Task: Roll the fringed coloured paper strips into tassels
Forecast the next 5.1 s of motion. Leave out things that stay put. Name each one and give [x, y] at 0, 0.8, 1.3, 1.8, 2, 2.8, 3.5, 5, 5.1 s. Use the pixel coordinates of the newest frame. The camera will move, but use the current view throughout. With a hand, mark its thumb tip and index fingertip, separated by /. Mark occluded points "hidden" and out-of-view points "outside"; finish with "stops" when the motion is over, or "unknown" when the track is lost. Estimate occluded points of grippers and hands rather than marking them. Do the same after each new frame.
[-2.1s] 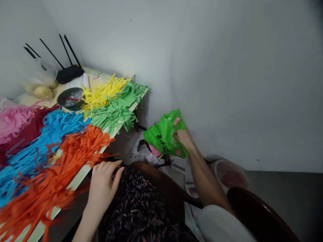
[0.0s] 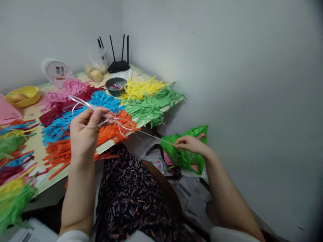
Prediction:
white string: [114, 120] [106, 114] [99, 129] [114, 133] [114, 141] [111, 141] [111, 142] [113, 139] [112, 136]
left hand: [103, 110]/[107, 112] [117, 125]/[116, 115] [99, 134]/[101, 132] [108, 138]/[111, 143] [106, 142]/[109, 146] [103, 143]/[105, 147] [104, 144]/[106, 148] [105, 140]/[109, 143] [106, 137]/[109, 141]
right hand: [173, 146]/[174, 148] [105, 105]/[108, 105] [99, 122]/[102, 125] [131, 111]/[130, 113] [133, 114]/[132, 115] [137, 113]/[135, 112] [131, 107]/[131, 105] [138, 102]/[137, 103] [137, 102]/[137, 103]

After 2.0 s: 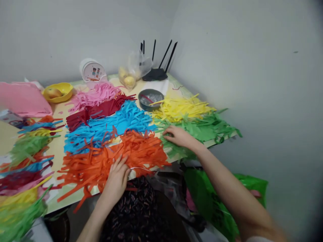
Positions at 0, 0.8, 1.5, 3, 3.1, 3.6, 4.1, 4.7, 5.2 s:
white string: [138, 169] [134, 167] [134, 168] [136, 164] [136, 159] [135, 159] [135, 160] [135, 159] [132, 158]
left hand: [129, 168]/[130, 172] [125, 168]/[126, 172] [126, 169]/[127, 173] [128, 164]/[130, 167] [130, 161]/[131, 164] [130, 159]/[131, 163] [130, 159]/[132, 163] [130, 159]/[132, 161] [123, 162]/[127, 163]
right hand: [165, 136]/[163, 136] [171, 135]/[167, 133] [167, 129]/[165, 124] [174, 121]/[171, 121] [173, 120]/[170, 120] [175, 119]/[173, 119] [170, 123]/[171, 119] [169, 123]/[169, 118] [174, 118]/[175, 114]

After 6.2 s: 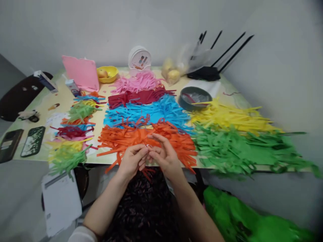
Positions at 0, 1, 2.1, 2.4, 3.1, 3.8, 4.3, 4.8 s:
green paper tassel: [69, 160] [69, 160] [69, 160] [67, 152] [69, 141] [74, 151] [61, 171] [49, 183]
bunch of multicoloured paper tassels: [72, 134] [72, 134] [75, 136] [76, 133] [79, 132] [78, 132] [62, 152] [53, 160]
white string: [148, 147] [148, 170] [117, 146] [121, 149] [118, 146] [113, 148] [116, 148] [119, 148]
small pile of multicoloured paper tassels: [84, 108] [84, 108] [84, 108] [84, 108] [84, 108] [84, 108] [81, 120] [80, 117]
left hand: [150, 148]/[150, 155] [136, 152]/[140, 158] [86, 147]/[90, 141] [87, 145]/[92, 137] [89, 135]/[93, 133] [56, 123]/[59, 120] [33, 143]/[36, 140] [9, 148]/[12, 144]
right hand: [148, 152]/[149, 138] [148, 158]/[146, 162] [94, 128]/[96, 125] [94, 131]/[92, 130] [97, 130]/[96, 132] [90, 124]/[90, 122] [88, 130]/[90, 125] [98, 122]/[98, 117]

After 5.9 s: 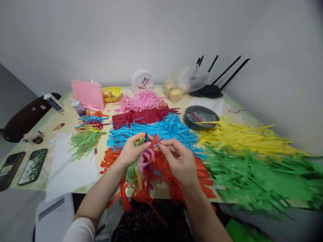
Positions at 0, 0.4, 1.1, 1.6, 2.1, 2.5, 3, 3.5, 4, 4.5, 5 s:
white string: [141, 183] [154, 190] [155, 193] [155, 195] [154, 196] [170, 145] [163, 178] [159, 180] [156, 186] [159, 183] [158, 182]
left hand: [154, 144]/[152, 142] [157, 152]/[152, 152] [153, 144]/[148, 142] [153, 144]/[150, 144] [156, 152]/[152, 148] [155, 149]/[153, 147] [146, 137]/[142, 136] [146, 139]/[146, 135] [146, 139]/[145, 135] [152, 145]/[143, 143] [155, 147]/[145, 143]
right hand: [160, 146]/[158, 148] [158, 149]/[158, 146] [159, 147]/[155, 146] [159, 146]/[155, 146] [155, 149]/[152, 143] [191, 135]/[190, 138] [160, 144]/[157, 145] [155, 144]/[152, 145] [155, 144]/[153, 147] [152, 144]/[151, 141] [166, 138]/[168, 139]

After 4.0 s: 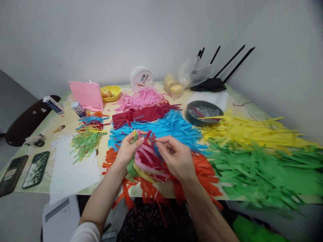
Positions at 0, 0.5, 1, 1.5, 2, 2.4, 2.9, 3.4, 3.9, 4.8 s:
green paper tassel: [132, 169] [132, 168] [133, 170] [129, 164] [131, 167] [133, 167] [133, 165] [133, 167] [128, 160] [135, 168]
bunch of multicoloured paper tassels: [148, 159] [149, 162] [151, 163] [148, 150] [147, 153] [147, 154] [149, 157] [150, 159] [157, 154] [151, 165]
white string: [159, 187] [162, 184] [161, 183] [180, 177] [174, 187] [173, 186] [171, 185] [176, 183] [185, 171] [174, 191]
left hand: [147, 138]/[146, 134] [154, 144]/[144, 142] [156, 146]/[146, 143] [140, 135]/[138, 129] [146, 136]/[145, 134] [146, 136]/[144, 134] [150, 141]/[141, 140] [155, 147]/[150, 147] [137, 133]/[140, 140] [148, 146]/[142, 145]
right hand: [157, 144]/[154, 147] [153, 144]/[152, 140] [168, 136]/[170, 138] [183, 133]/[181, 133] [154, 142]/[150, 144] [154, 145]/[149, 147] [151, 144]/[148, 136] [152, 145]/[150, 144] [207, 125]/[209, 126] [149, 146]/[148, 143]

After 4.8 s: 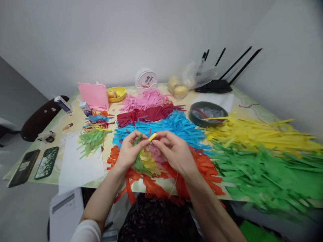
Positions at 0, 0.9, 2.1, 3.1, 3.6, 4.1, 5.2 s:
green paper tassel: [138, 161] [142, 149] [145, 154] [149, 157] [152, 156] [131, 160] [129, 154]
bunch of multicoloured paper tassels: [153, 159] [154, 161] [153, 157] [159, 159] [164, 157] [147, 155] [143, 148]
white string: [175, 183] [178, 182] hidden [181, 184] [188, 136] [180, 165] [159, 144]
small pile of multicoloured paper tassels: [94, 132] [94, 132] [94, 132] [94, 132] [94, 132] [94, 132] [94, 121]
left hand: [151, 141]/[146, 141] [150, 143]/[150, 142] [144, 142]/[143, 140] [151, 146]/[152, 144] [154, 145]/[158, 143] [120, 140]/[123, 135] [110, 120]/[111, 117]
right hand: [152, 141]/[151, 139] [149, 139]/[146, 138] [149, 146]/[151, 150] [157, 146]/[153, 137] [253, 86]/[246, 83] [221, 117]/[220, 117] [160, 147]/[160, 150]

